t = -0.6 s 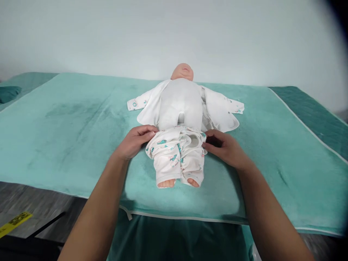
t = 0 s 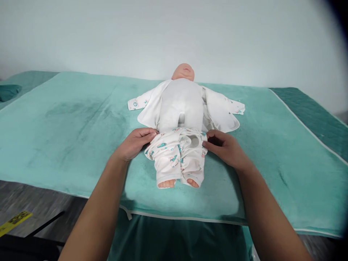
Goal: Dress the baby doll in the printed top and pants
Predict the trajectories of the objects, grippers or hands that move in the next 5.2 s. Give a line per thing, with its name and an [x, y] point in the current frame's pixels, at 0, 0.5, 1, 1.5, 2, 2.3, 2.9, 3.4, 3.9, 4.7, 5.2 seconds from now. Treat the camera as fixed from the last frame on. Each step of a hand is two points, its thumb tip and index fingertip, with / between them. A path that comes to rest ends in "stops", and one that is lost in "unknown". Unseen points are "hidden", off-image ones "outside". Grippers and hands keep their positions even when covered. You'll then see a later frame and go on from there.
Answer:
white printed baby pants: [177, 154] [178, 156] [178, 153] [175, 147] [176, 148] [178, 147] [178, 142] [186, 145] [184, 148] [177, 139] [176, 135]
left hand: [156, 134]/[157, 138] [158, 149]/[158, 146] [157, 136]/[156, 136] [154, 122]/[153, 123] [158, 136]/[158, 124] [160, 144]/[165, 127] [167, 122]/[169, 125] [168, 127]/[172, 122] [163, 127]/[162, 116] [164, 102]/[160, 98] [162, 86]/[156, 90]
right hand: [203, 142]/[206, 143] [203, 137]/[205, 135] [207, 135]/[200, 123] [202, 118]/[203, 131] [204, 118]/[200, 130] [204, 119]/[202, 128] [199, 126]/[198, 125] [203, 121]/[200, 117] [210, 122]/[209, 115] [203, 104]/[204, 110] [203, 88]/[202, 92]

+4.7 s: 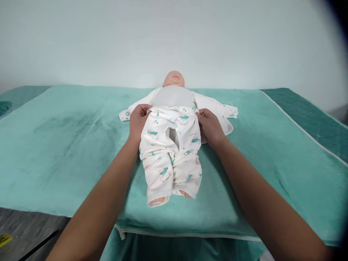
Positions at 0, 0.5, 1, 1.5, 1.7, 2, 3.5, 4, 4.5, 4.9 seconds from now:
white printed baby pants: [171, 150] [169, 146] [171, 147] [174, 142] [174, 143] [174, 140] [171, 142] stops
left hand: [154, 113]/[150, 109] [152, 97]/[146, 101] [154, 102]/[153, 103] [155, 90]/[151, 93] [156, 94]/[153, 95] [156, 96]/[158, 95] [153, 113]/[157, 113] [153, 111]/[157, 110] [155, 113]/[159, 110] [156, 114]/[160, 108]
right hand: [194, 112]/[196, 118] [193, 96]/[194, 100] [184, 100]/[187, 101] [186, 91]/[188, 93] [184, 93]/[188, 95] [187, 97]/[188, 96] [188, 108]/[185, 109] [191, 105]/[185, 106] [189, 105]/[184, 110] [189, 114]/[186, 111]

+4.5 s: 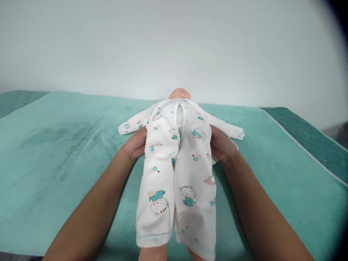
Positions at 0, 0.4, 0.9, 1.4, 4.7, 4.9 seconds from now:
left hand: [162, 131]/[167, 128] [163, 132]/[168, 126] [165, 135]/[169, 125] [164, 131]/[170, 127] [163, 131]/[166, 124] [164, 131]/[166, 120]
right hand: [200, 125]/[193, 129] [200, 135]/[197, 131] [199, 135]/[194, 131] [195, 140]/[192, 134] [194, 135]/[193, 134] [193, 135]/[193, 136]

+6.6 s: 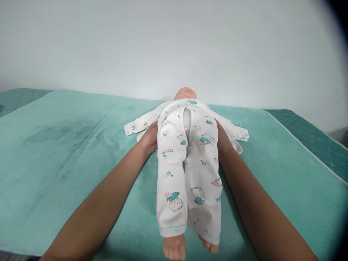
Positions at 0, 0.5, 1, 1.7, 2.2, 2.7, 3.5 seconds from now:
white printed baby pants: [189, 162] [188, 159] [181, 160] stops
left hand: [172, 123]/[172, 124] [171, 125]/[173, 119] [171, 121]/[173, 122] [171, 121]/[172, 123] [171, 121]/[173, 121] stops
right hand: [204, 124]/[205, 124] [204, 126]/[204, 124] [203, 127]/[205, 127] [203, 128]/[205, 128] [202, 134]/[201, 129] unknown

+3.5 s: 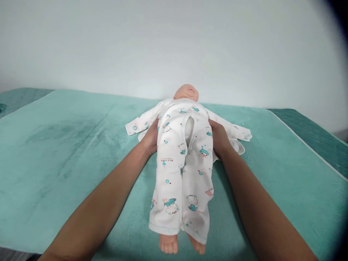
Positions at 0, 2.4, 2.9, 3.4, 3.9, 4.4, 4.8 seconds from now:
white printed baby pants: [184, 161] hidden hidden [191, 165] [189, 165] stops

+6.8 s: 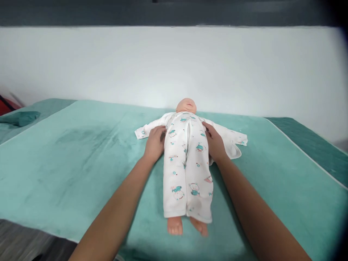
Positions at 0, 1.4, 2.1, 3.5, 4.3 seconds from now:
white printed baby pants: [186, 162] [189, 169] [189, 167] [190, 160] [187, 170]
baby doll: [186, 107] [186, 107] [186, 107] [191, 108] [193, 110]
left hand: [166, 136]/[169, 131] [159, 176]/[168, 175] [159, 176]/[167, 175] [177, 157]/[175, 151] [165, 161]/[165, 168]
right hand: [204, 132]/[201, 123] [198, 233]/[193, 221] [215, 223]/[213, 225] [201, 165]/[197, 163] [207, 177]/[203, 178]

